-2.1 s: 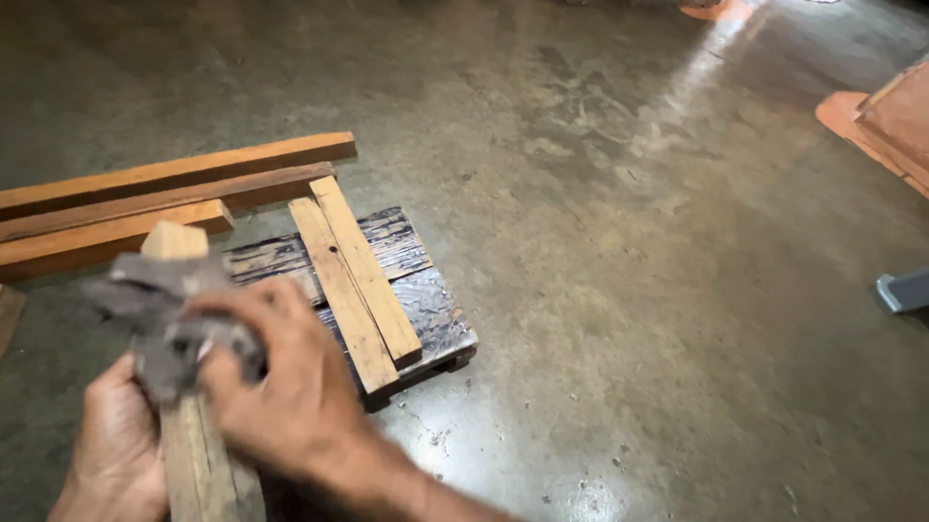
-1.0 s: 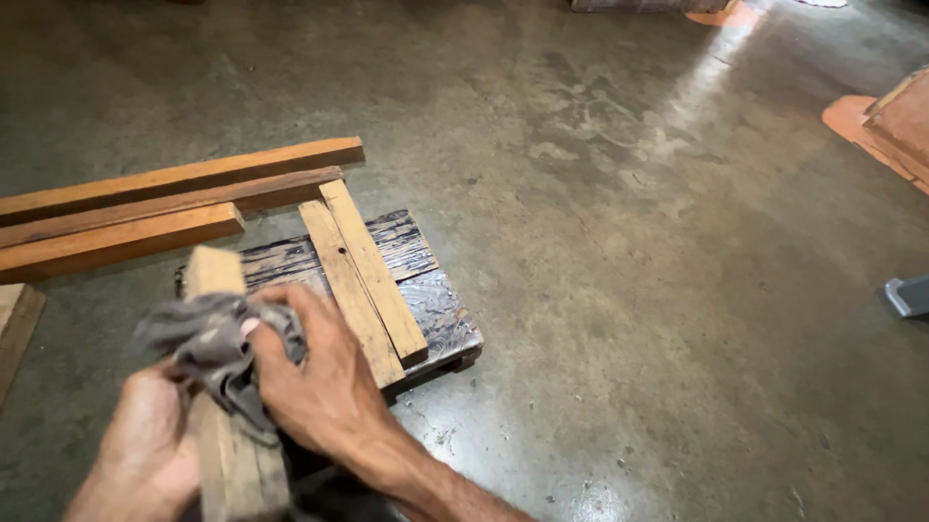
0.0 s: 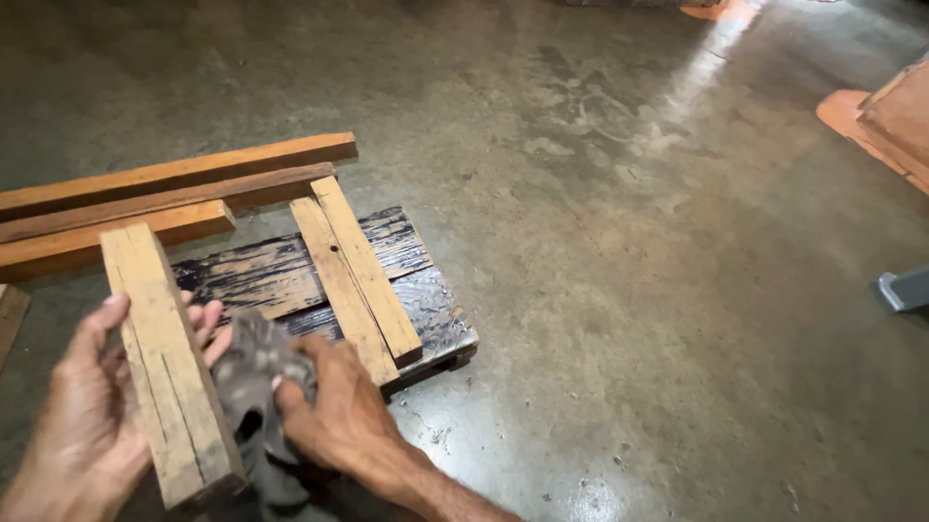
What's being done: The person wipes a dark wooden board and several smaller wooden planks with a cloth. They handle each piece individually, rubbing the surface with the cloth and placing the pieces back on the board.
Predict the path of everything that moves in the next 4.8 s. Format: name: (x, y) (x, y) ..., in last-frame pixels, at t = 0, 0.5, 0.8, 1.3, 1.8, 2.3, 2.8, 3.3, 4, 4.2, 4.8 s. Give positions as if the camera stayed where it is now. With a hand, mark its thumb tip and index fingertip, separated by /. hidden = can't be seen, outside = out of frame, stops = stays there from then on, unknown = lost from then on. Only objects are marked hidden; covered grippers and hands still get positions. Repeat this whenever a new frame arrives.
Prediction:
grey polka-dot cloth: (261, 384) (293, 451) (293, 451) (293, 451) (293, 451) (293, 451) (293, 451) (339, 463) (27, 482) outside outside
short light wooden plank: (170, 362) (242, 333) (253, 276) (294, 316) (329, 292) (317, 288) stops
thick light wooden plank: (9, 319) (9, 319) (9, 319) (9, 319) (9, 319) (9, 319) (9, 319) (9, 319) (9, 319) (9, 319) outside
left hand: (133, 304)/(180, 308) (223, 290)/(236, 295) (243, 259)/(251, 263) (299, 334)/(279, 297) (326, 329)/(305, 277) (288, 329)/(283, 292) (208, 392)/(209, 352) (196, 406)/(198, 365) outside/(21, 437) outside outside
right hand: (287, 386)/(296, 359) (294, 357)/(290, 328) (284, 343)/(282, 287) (370, 314)/(379, 265) (384, 309)/(384, 267) (296, 377)/(290, 306) (265, 449)/(258, 417) (241, 502)/(247, 494) (82, 506)/(94, 453) (63, 488)/(64, 462) (34, 480)/(42, 448)

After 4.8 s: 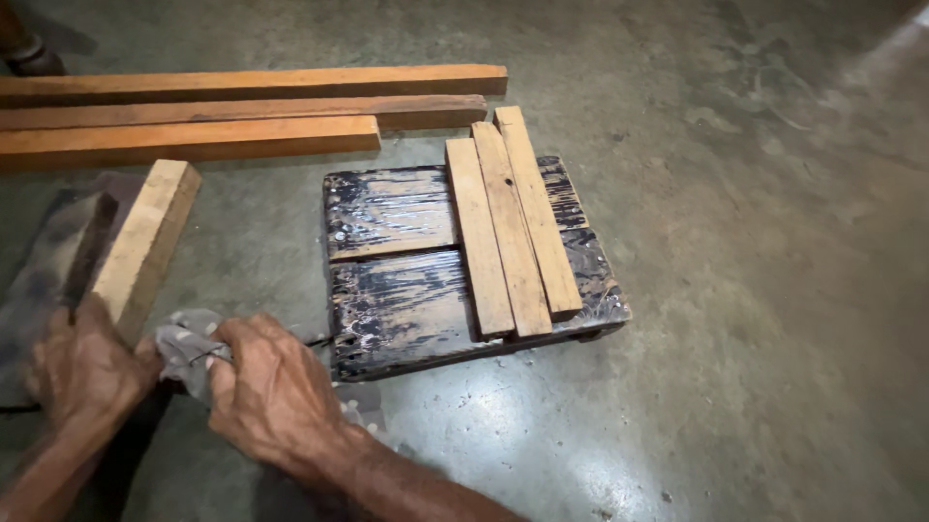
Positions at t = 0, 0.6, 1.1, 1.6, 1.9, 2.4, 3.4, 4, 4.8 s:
grey polka-dot cloth: (192, 348) (222, 334) (266, 303) (477, 138) (481, 223) (458, 231) (448, 266) (511, 198) (483, 242)
thick light wooden plank: (138, 261) (197, 253) (229, 248) (421, 198) (417, 177) (428, 169) (438, 240) (417, 272) (422, 244)
left hand: (155, 348)/(105, 318) (186, 338)/(160, 314) (203, 300)/(215, 295) (374, 252)/(410, 245) (379, 245)/(405, 232) (390, 233)/(420, 219) (393, 278)/(425, 271) (373, 272)/(404, 270) (349, 295)/(373, 292)
right hand: (219, 365)/(222, 335) (237, 358)/(243, 334) (286, 291)/(289, 289) (446, 192)/(433, 124) (451, 291)/(440, 240) (439, 275)/(449, 227) (463, 289)/(459, 258) (474, 225)/(472, 201) (414, 318)/(407, 273)

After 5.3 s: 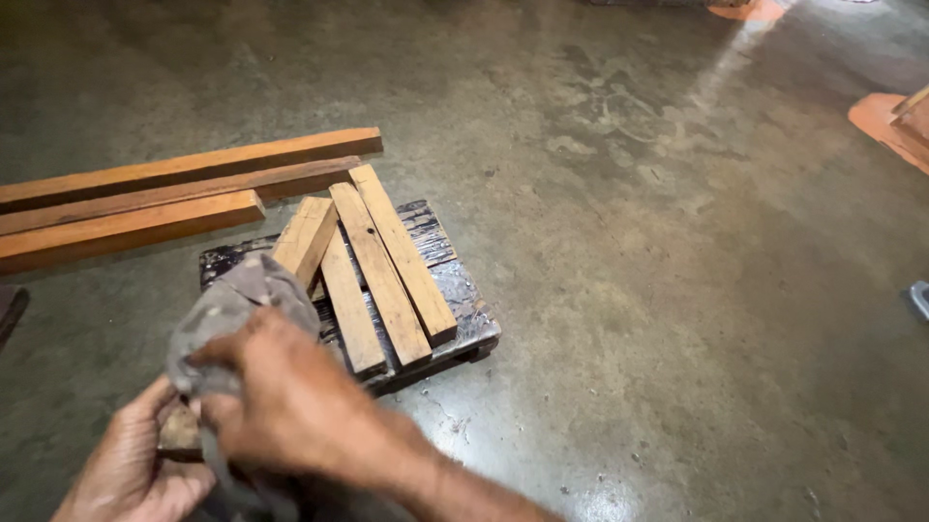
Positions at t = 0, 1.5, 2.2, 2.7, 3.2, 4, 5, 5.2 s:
grey polka-dot cloth: (239, 312) (243, 303) (275, 234) (290, 233) (252, 294) (261, 286) (249, 241) (125, 142)
thick light wooden plank: (283, 268) (257, 312) (232, 304) (239, 310) (243, 330) (249, 331) (206, 270) (177, 276)
left hand: (198, 359)/(227, 355) (160, 361)/(204, 355) (209, 357)/(171, 307) (204, 368)/(163, 333) (215, 380)/(193, 342) (201, 414)/(168, 333) (207, 322)/(117, 215) (232, 284)/(129, 182)
right hand: (217, 386)/(204, 333) (218, 334)/(210, 291) (283, 310)/(244, 253) (311, 293)/(271, 248) (280, 309)/(234, 269) (277, 293)/(264, 250) (294, 270)/(277, 200) (249, 261)/(199, 160)

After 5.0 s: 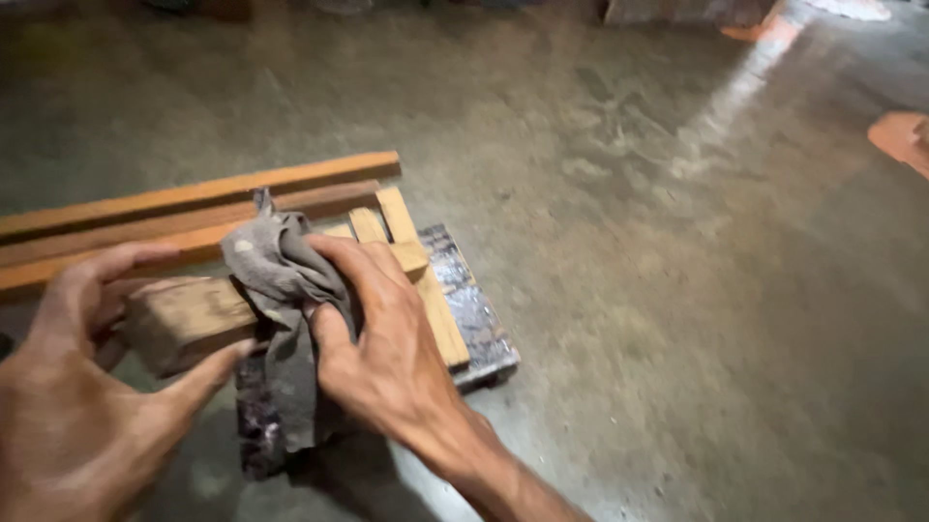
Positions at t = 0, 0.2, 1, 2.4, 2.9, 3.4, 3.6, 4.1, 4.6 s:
grey polka-dot cloth: (283, 283) (175, 198) (338, 257) (375, 265) (257, 311) (253, 336) (312, 307) (287, 319) (283, 365)
thick light wooden plank: (239, 307) (212, 314) (277, 301) (268, 325) (273, 311) (275, 325) (274, 340) (280, 346) (290, 358)
left hand: (239, 357)/(161, 257) (264, 322)/(174, 227) (252, 349)/(232, 280) (203, 353)/(179, 304) (179, 353)/(161, 339) (174, 351)/(183, 375) (181, 358)/(197, 389) (203, 372)/(237, 399) (245, 396)/(274, 426)
right hand: (323, 310)/(310, 244) (287, 311)/(247, 221) (359, 283)/(351, 229) (395, 297)/(371, 251) (315, 369)/(277, 311) (299, 388)/(277, 327) (316, 348)/(310, 282) (305, 376)/(294, 304) (311, 394)/(303, 329)

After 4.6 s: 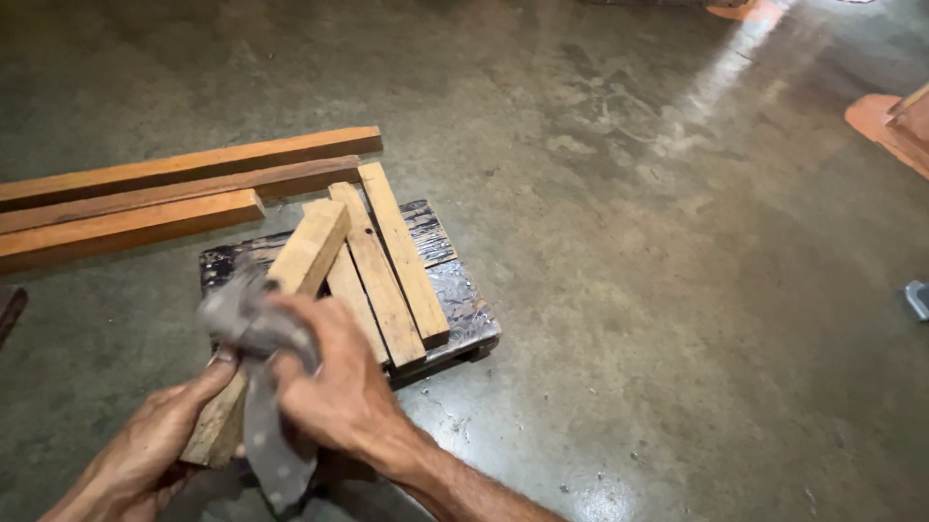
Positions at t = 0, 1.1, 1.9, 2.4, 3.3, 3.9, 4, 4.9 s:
grey polka-dot cloth: (258, 331) (278, 354) (323, 321) (308, 374) (280, 470) stops
thick light wooden plank: (269, 331) (246, 360) (260, 378) (236, 350) (367, 227) (365, 256) stops
left hand: (222, 369)/(254, 400) (213, 301)/(201, 301) (246, 358)/(229, 316) (190, 283)/(171, 264) (357, 261)/(348, 238) (306, 291)/(308, 268) (282, 306)/(287, 281) outside
right hand: (289, 361)/(280, 297) (261, 422)/(296, 328) (341, 310)/(338, 250) (286, 394)/(293, 345) (361, 264)/(369, 227) (301, 333)/(306, 255) (279, 368)/(276, 275) outside

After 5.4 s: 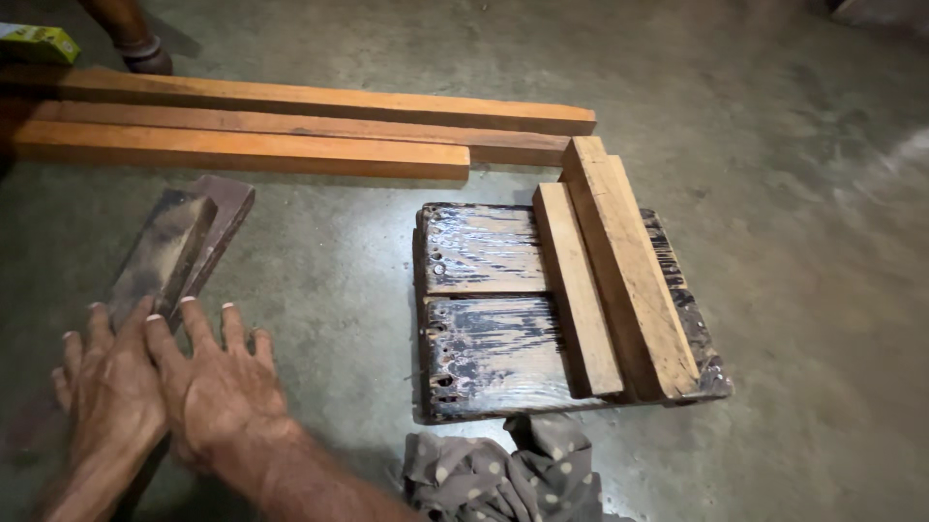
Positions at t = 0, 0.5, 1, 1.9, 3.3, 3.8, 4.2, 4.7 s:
grey polka-dot cloth: (501, 471) (501, 471) (501, 471) outside (586, 305) (618, 252) (626, 301) (655, 371)
dark wooden board: (145, 283) (228, 281) (355, 329) (337, 314) (535, 348) (499, 357) (481, 403) (453, 386)
left hand: (155, 334)/(142, 294) (212, 336)/(211, 298) (334, 385)/(313, 333) (342, 375)/(298, 348) (475, 384)/(496, 355) (479, 379)/(472, 361) (454, 350)/(473, 341) (425, 329)/(462, 312)
right hand: (183, 421)/(150, 318) (224, 386)/(215, 301) (356, 428)/(343, 357) (433, 477)/(410, 421) (600, 298)/(574, 274) (622, 297)/(587, 262) (634, 360)/(619, 276) (641, 399)/(628, 306)

